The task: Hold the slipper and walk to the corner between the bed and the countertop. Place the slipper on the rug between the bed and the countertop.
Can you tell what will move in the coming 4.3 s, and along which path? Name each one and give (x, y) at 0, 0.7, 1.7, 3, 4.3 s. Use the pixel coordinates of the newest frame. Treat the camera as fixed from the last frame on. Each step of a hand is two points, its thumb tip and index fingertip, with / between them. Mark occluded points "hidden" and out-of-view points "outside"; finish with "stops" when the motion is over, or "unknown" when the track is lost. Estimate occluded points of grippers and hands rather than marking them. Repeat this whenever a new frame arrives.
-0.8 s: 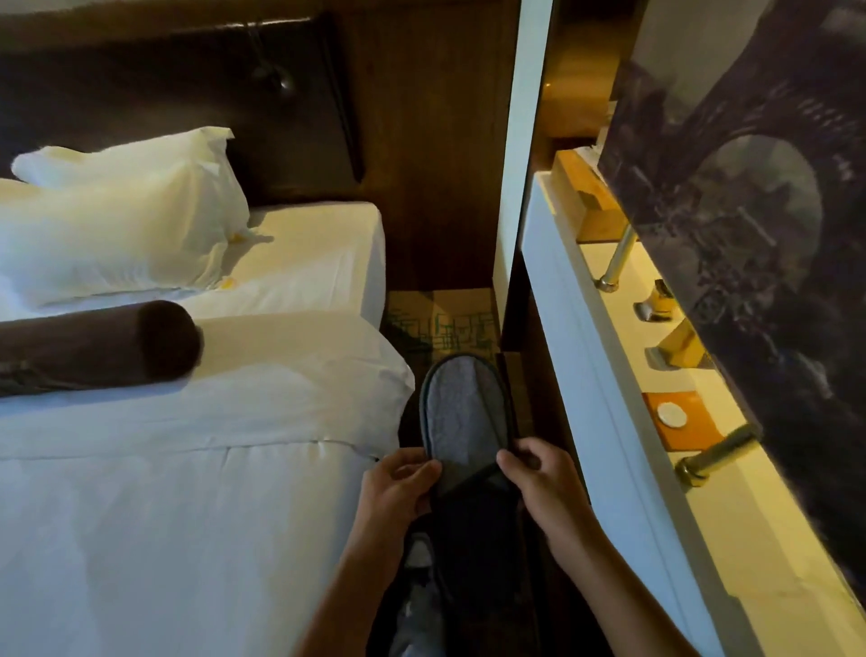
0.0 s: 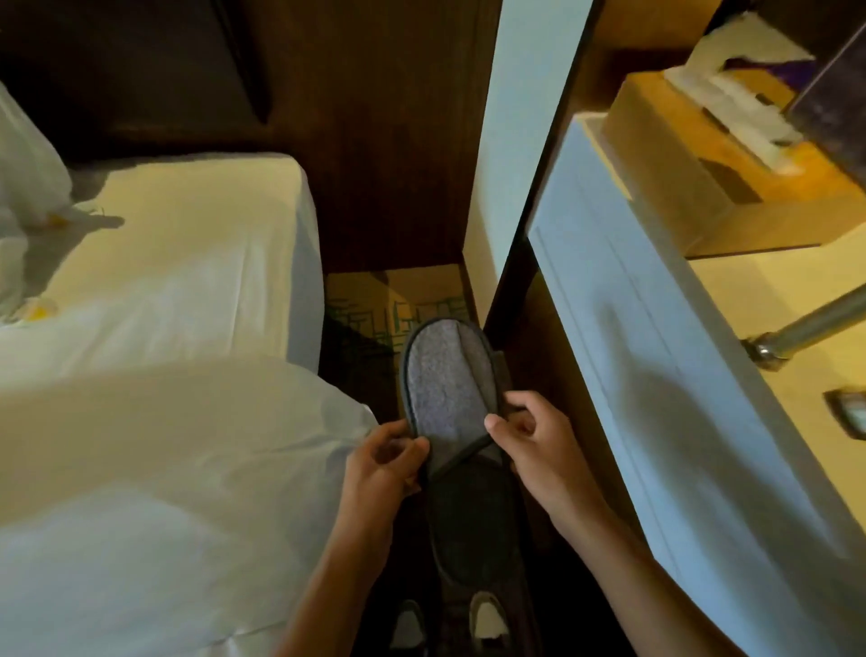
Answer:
grey slipper with dark trim: (457, 444) (449, 466) (452, 459) (447, 486) (451, 483)
left hand: (427, 441)/(429, 428) (436, 455)/(438, 447) (443, 453)/(448, 454) (442, 440)/(442, 431) (448, 462)/(443, 427)
right hand: (484, 412)/(496, 388) (457, 450)/(464, 447) (445, 465)/(452, 454) (452, 499)/(455, 499) (457, 501)/(454, 501)

